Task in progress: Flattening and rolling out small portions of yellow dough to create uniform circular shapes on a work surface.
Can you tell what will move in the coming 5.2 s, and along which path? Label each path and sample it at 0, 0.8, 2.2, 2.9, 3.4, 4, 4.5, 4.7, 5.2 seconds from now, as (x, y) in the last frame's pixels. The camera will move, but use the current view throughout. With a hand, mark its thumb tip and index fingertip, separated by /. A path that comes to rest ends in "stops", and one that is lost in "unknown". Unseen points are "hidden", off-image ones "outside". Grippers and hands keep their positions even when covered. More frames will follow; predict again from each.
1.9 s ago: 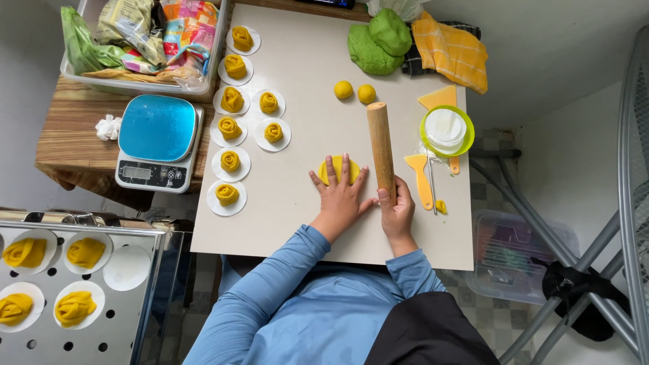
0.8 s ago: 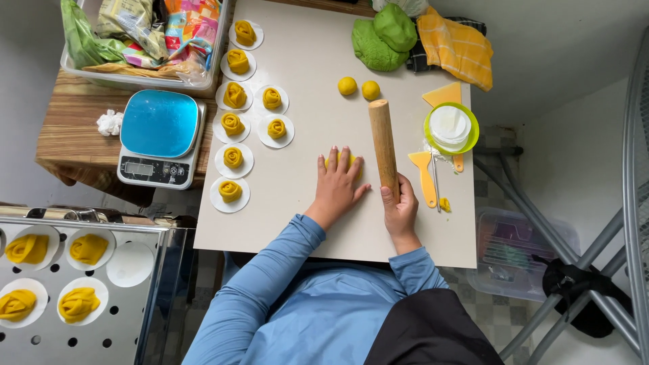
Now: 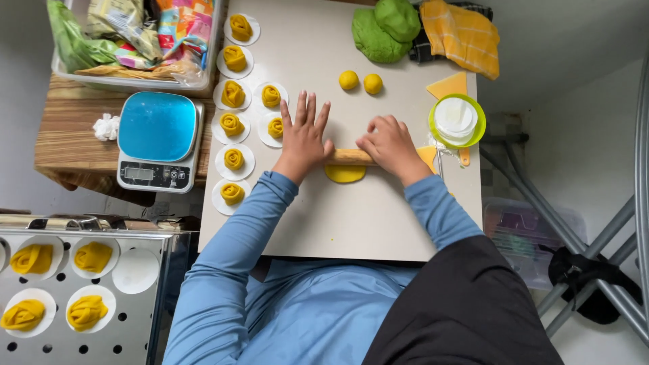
wooden rolling pin: (352, 157) (346, 175) (347, 155) (346, 176) (348, 161) (347, 156) (347, 176) (348, 182) (347, 157)
left hand: (329, 143)/(328, 105) (335, 167)/(316, 137) (340, 127)/(314, 93) (341, 165)/(319, 132) (343, 142)/(320, 105) (338, 131)/(310, 98) (344, 169)/(320, 137) (345, 178)/(321, 145) (341, 132)/(314, 96)
right hand: (358, 141)/(366, 144) (359, 170)/(360, 147) (351, 131)/(371, 100) (353, 168)/(367, 138) (358, 143)/(371, 112) (355, 132)/(372, 101) (357, 169)/(364, 147) (357, 179)/(366, 155) (356, 134)/(371, 103)

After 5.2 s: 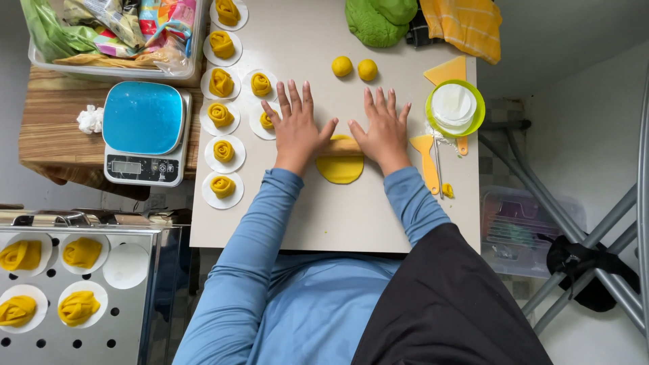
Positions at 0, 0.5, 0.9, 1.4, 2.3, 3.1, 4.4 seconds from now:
wooden rolling pin: (341, 148) (341, 143) (342, 157) (342, 175) (342, 147) (342, 161) (369, 134)
left hand: (335, 122)/(306, 84) (335, 115)/(307, 83) (335, 137)/(314, 110) (338, 169)/(316, 133) (335, 123)/(305, 86) (341, 156)/(313, 117) (332, 171)/(304, 138)
right hand: (350, 123)/(366, 91) (346, 119)/(364, 87) (348, 141)/(361, 116) (348, 173)/(364, 142) (349, 127)/(365, 100) (350, 157)/(366, 127) (378, 161)/(394, 144)

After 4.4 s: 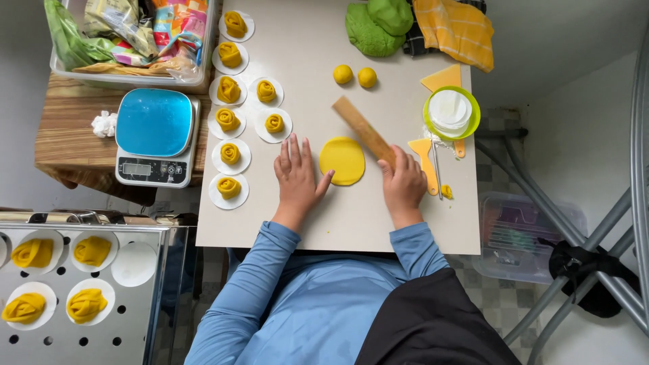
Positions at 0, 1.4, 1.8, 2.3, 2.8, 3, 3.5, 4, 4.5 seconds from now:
wooden rolling pin: (369, 137) (391, 136) stops
left hand: (334, 172)/(307, 141) (340, 180)/(322, 147) (340, 167)/(331, 139) (335, 167)/(340, 141) (343, 168)/(340, 140) (343, 166)/(339, 139) (343, 168)/(334, 141) (342, 177)/(320, 146) (341, 177)/(316, 150)
right hand: (379, 162)/(393, 147) (338, 182)/(360, 147) (338, 171)/(351, 140) (331, 172)/(342, 138) (335, 171)/(343, 138) (336, 169)/(343, 138) (338, 167)/(350, 139) (343, 165)/(355, 142) (344, 170)/(363, 144)

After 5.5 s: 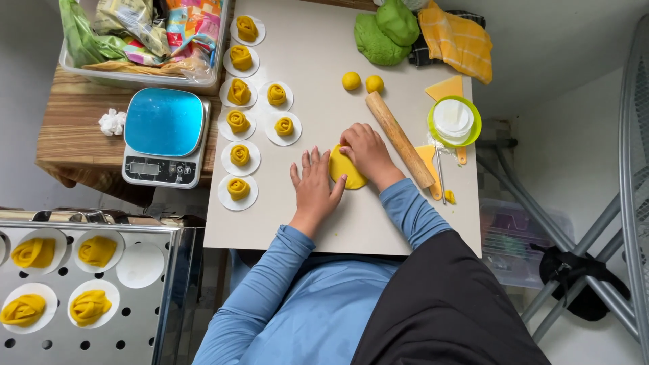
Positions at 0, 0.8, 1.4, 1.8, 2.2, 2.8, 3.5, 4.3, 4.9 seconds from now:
flat yellow dough disc: (349, 167) (349, 175) (351, 184) stops
left hand: (345, 176)/(328, 153) (332, 171)/(323, 149) (323, 172)/(320, 148) stops
right hand: (340, 147)/(344, 143) (349, 162)/(352, 163) (381, 191)/(376, 176) (337, 220)/(339, 191) (334, 239)/(341, 235) (419, 185)/(412, 179) (457, 181)/(461, 190) (446, 193)/(455, 194) (401, 170)/(415, 151)

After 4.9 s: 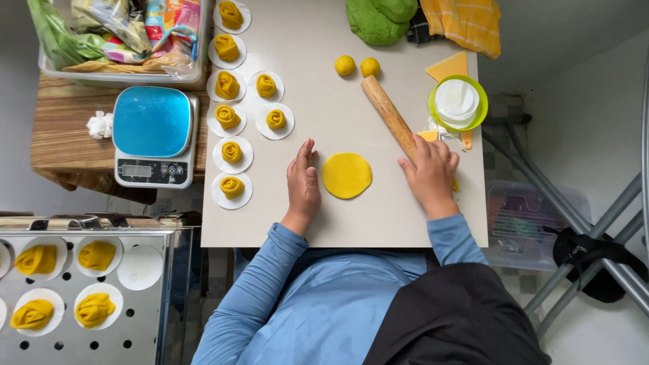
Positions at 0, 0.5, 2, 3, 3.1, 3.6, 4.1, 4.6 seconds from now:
wooden rolling pin: (396, 126) (346, 175) (347, 189) (350, 185) (352, 190) (389, 123) (411, 116) (412, 115)
flat yellow dough disc: (347, 175) (347, 175) (347, 175) (347, 175) (347, 175) (347, 175) (346, 180) (361, 175)
left hand: (311, 168)/(309, 141) (320, 155)/(295, 125) (338, 184)/(318, 151) (342, 188)/(324, 157) (344, 200)/(330, 171) (334, 192)/(313, 161) (342, 160)/(338, 158) (342, 165)/(337, 153)
right hand: (400, 159)/(414, 138) (364, 179)/(358, 160) (356, 181)/(362, 149) (358, 182)/(367, 148) (356, 199)/(366, 168) (398, 154)/(395, 152) (402, 152)/(404, 153) (403, 152)/(404, 153)

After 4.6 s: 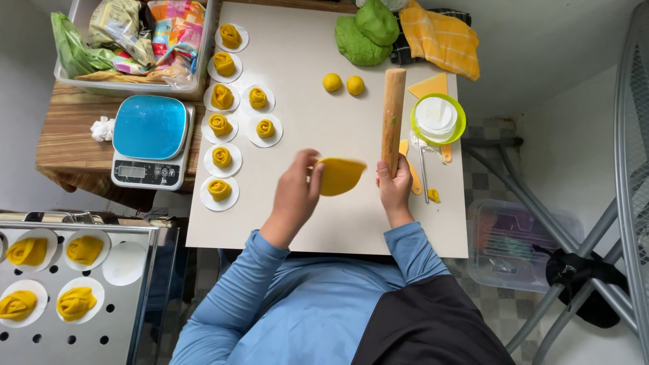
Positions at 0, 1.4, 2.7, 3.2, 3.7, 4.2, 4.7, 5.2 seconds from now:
wooden rolling pin: (391, 125) (323, 177) (329, 169) (328, 173) (327, 146) (331, 182) (360, 141) (361, 140)
flat yellow dough disc: (339, 176) (325, 165) stops
left hand: (320, 165)/(316, 154) (302, 174)/(271, 141) (315, 160)/(292, 132) (315, 168)/(296, 139) (304, 114)/(284, 84) (320, 195)/(304, 166) stops
right hand: (382, 159)/(384, 161) (347, 191)/(354, 172) (348, 158)/(356, 135) (345, 165)/(360, 140) (337, 109)/(361, 82) (346, 193)/(353, 170) (370, 165)/(383, 151) (439, 194)/(438, 186)

